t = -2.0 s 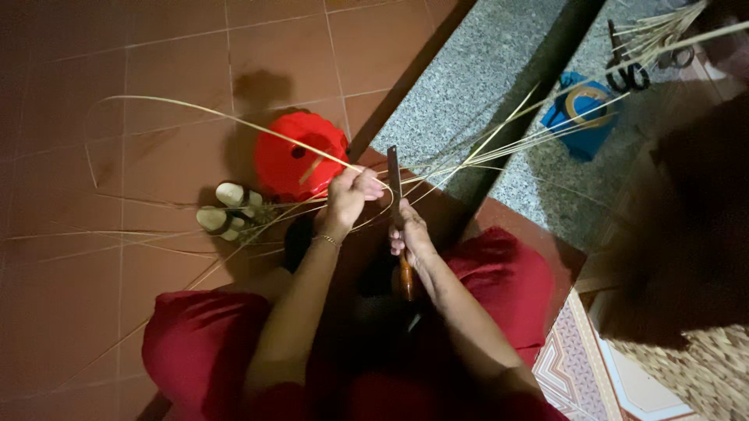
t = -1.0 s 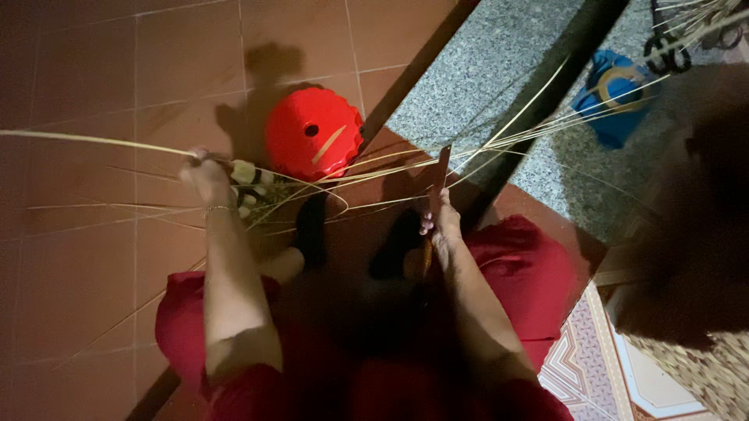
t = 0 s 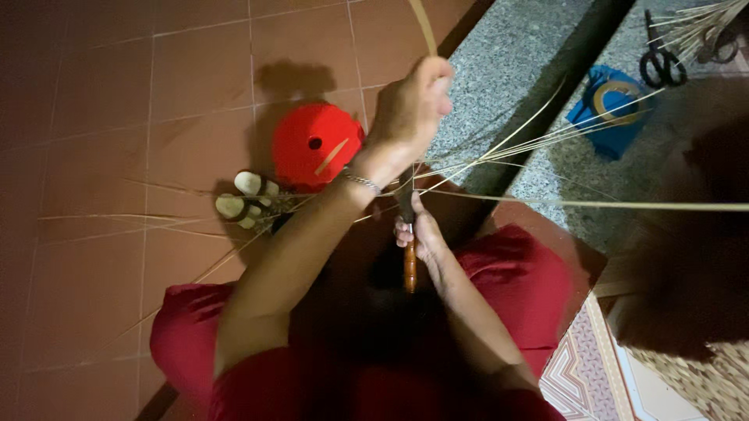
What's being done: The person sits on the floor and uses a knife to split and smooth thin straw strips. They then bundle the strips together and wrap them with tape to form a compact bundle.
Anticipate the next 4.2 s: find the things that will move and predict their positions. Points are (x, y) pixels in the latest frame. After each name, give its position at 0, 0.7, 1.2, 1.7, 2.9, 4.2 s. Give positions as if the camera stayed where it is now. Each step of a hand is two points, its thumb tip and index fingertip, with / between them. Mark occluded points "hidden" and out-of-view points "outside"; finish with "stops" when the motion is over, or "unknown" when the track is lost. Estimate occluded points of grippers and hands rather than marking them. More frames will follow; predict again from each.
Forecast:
knife with wooden handle: (407, 222) (399, 218) (400, 204) (371, 202) (583, 322) hidden
single long straw strip: (428, 41) (601, 137) (544, 232) (588, 164) (321, 216) (349, 130)
left hand: (443, 81)/(448, 76) (492, 221)/(493, 209) (485, 227)/(480, 220) (522, 183)/(508, 186) (179, 196)/(193, 183) (189, 181)/(192, 171)
right hand: (417, 189)/(399, 212) (393, 193)/(392, 211) (414, 184)/(405, 200) (384, 202)/(371, 216) (602, 319)/(548, 291) (608, 207)/(567, 213)

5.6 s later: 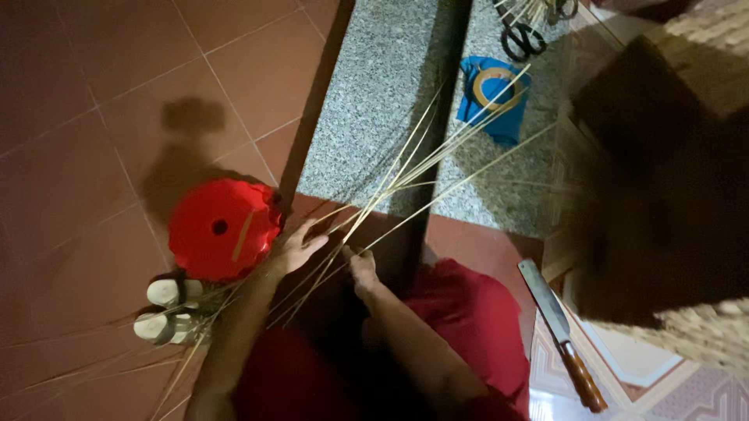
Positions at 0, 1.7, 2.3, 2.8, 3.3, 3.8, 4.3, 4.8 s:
small bunch of long straw strips: (357, 222) hidden hidden (391, 201) (353, 193) (441, 198) (482, 229) (491, 230)
open woven basket: (644, 94) (691, 120) (719, 132) stops
large woven basket: (667, 257) outside outside outside stops
right hand: (340, 237)/(351, 240) (609, 333)/(607, 311) (707, 350)/(707, 330) (573, 369)/(517, 279) (562, 231)/(544, 225) (588, 236)/(576, 238) (677, 315)/(650, 311) (593, 383)/(603, 379)

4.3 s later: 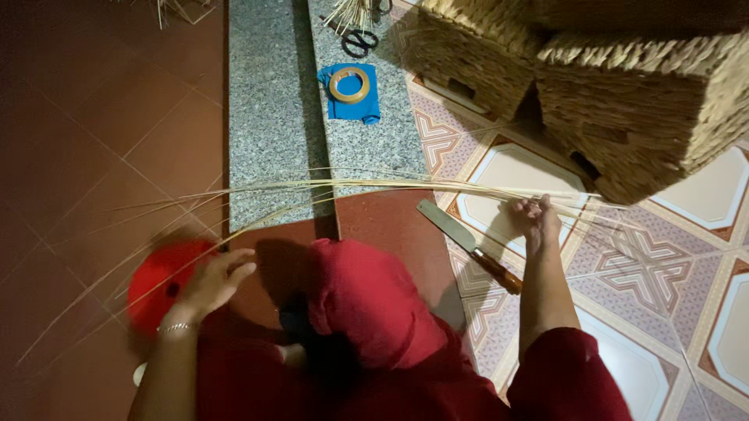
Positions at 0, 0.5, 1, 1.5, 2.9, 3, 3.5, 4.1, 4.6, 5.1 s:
roll of tan tape: (349, 85) (349, 85) (349, 85) (348, 77) (391, 101) stops
folded blue cloth: (351, 94) (351, 94) (351, 94) (352, 88) (393, 111) stops
left hand: (252, 266)/(252, 253) (275, 245)/(273, 234) (347, 197)/(346, 190) (354, 102)/(336, 78) (369, 158)/(366, 150) (375, 152)/(372, 146) (378, 101)/(372, 89) (366, 53)/(353, 29) (383, 53)/(371, 35) (391, 70)/(375, 61)
right hand: (547, 181)/(529, 188) (517, 265)/(525, 259) (501, 265)/(518, 251) (505, 284)/(516, 274) (555, 213)/(561, 203) (552, 196)/(562, 190) (400, 181)/(423, 149) (400, 195)/(426, 156) (419, 205)/(430, 176) (407, 205)/(426, 166)

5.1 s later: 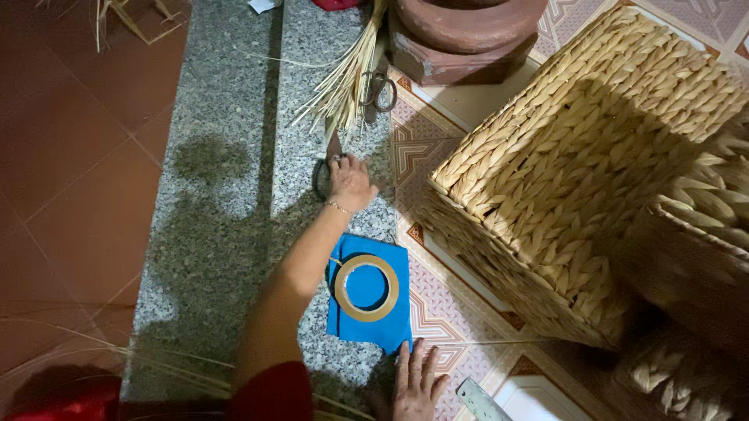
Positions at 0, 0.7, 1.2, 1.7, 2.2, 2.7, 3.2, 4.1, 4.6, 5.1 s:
black-handled scissors: (334, 161) (331, 188) stops
thick bundle of straw strips: (372, 29) (359, 61) (339, 73) (312, 181) (309, 189) (160, 272) (206, 362) outside (293, 414) (317, 405)
thin brown tie strand: hidden hidden hidden (313, 176) (250, 213) (169, 259) (204, 376) outside outside outside
wide flat tan strip: hidden hidden hidden hidden hidden (194, 154) (261, 233) (356, 334) (383, 358) (451, 405)
left hand: (382, 183)/(363, 162) (361, 133)/(345, 121) (286, 163)/(287, 160) (282, 297)/(275, 302) (312, 198)/(304, 181) (189, 261)/(169, 240) (233, 365)/(215, 344) outside/(290, 411) outside/(318, 390) (309, 420)/(317, 372)
right hand: (376, 386)/(409, 339) (376, 392)/(410, 358) (367, 389)/(408, 343) (373, 381)/(410, 333) (374, 381)/(411, 339) (374, 352)/(403, 314) (356, 390)/(358, 368) outside outside (350, 397)/(349, 384)

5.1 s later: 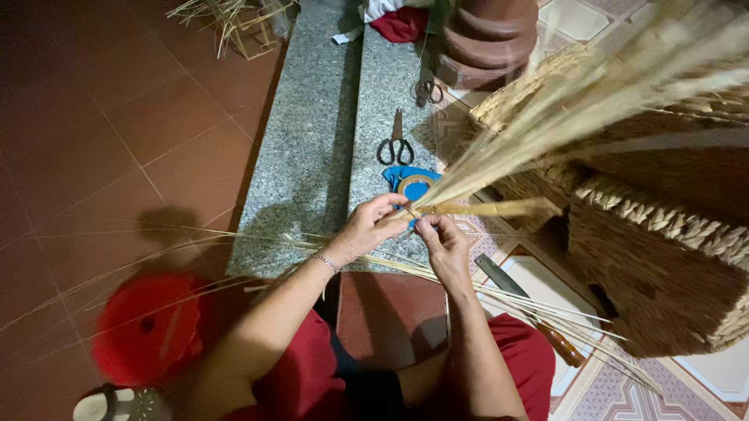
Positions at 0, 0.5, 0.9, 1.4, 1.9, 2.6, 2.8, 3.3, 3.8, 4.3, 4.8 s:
thick bundle of straw strips: (412, 208) (402, 196) (394, 195) (392, 193) (393, 206) (337, 171) (342, 173) (365, 188) (354, 190) (298, 171) (318, 184)
thin brown tie strand: (414, 214) (410, 205) (405, 200) (402, 201) (416, 208) (467, 222) (470, 243) stops
wide flat tan strip: (486, 209) (478, 183) (467, 175) (454, 165) (420, 144) (400, 138) (395, 137) (429, 163) (425, 195) (467, 235) (437, 256)
left hand: (404, 223)/(407, 203) (394, 210)/(400, 211) (393, 206)/(393, 207) (389, 202)/(395, 202) (397, 226)/(389, 204) (346, 178)/(345, 179) (345, 183)/(349, 190) (374, 199)/(379, 198) (365, 189)/(368, 191) (311, 167)/(324, 175) (327, 179)/(332, 182)
right hand: (422, 225)/(420, 223) (421, 221)/(422, 217) (430, 203)/(425, 211) (437, 207)/(428, 221) (443, 203)/(446, 206) (480, 217)/(486, 215) (473, 228)/(487, 217) (408, 179)/(402, 178) (426, 194)/(416, 196) (525, 241)/(516, 233) (434, 269)/(430, 264)

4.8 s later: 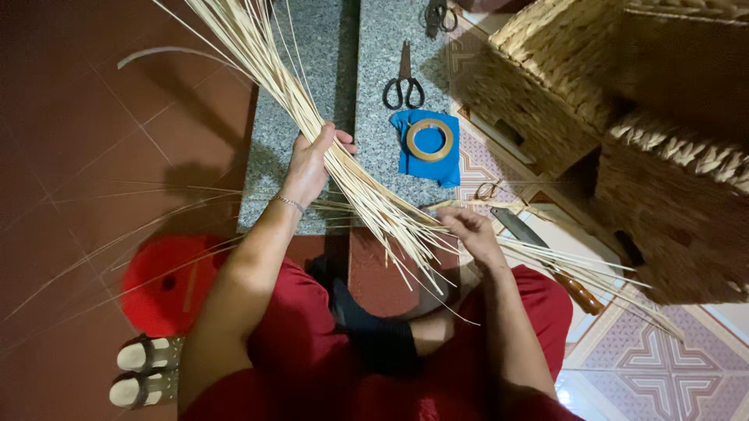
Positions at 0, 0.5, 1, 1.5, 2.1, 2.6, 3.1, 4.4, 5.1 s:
thick bundle of straw strips: (318, 131) (326, 133) (340, 121) (319, 120) (235, 120) (308, 114) (331, 169) (369, 161) (314, 161)
wide flat tan strip: (451, 205) (439, 208) (441, 204) (484, 196) (547, 189) (548, 212) stops
left hand: (328, 125)/(335, 129) (345, 136)/(338, 131) (363, 130)/(353, 123) (348, 113)/(344, 112) (250, 105)/(249, 105) (308, 124)/(302, 106) (336, 178)/(332, 171) (379, 171)/(379, 175) (317, 168)/(311, 157)
right hand: (449, 217)/(445, 212) (450, 221)/(454, 211) (451, 221)/(446, 204) (487, 201)/(490, 199) (570, 212)/(573, 215) (471, 196)/(484, 178) (429, 152)/(420, 137) (398, 158)/(402, 154) (513, 206)/(516, 205)

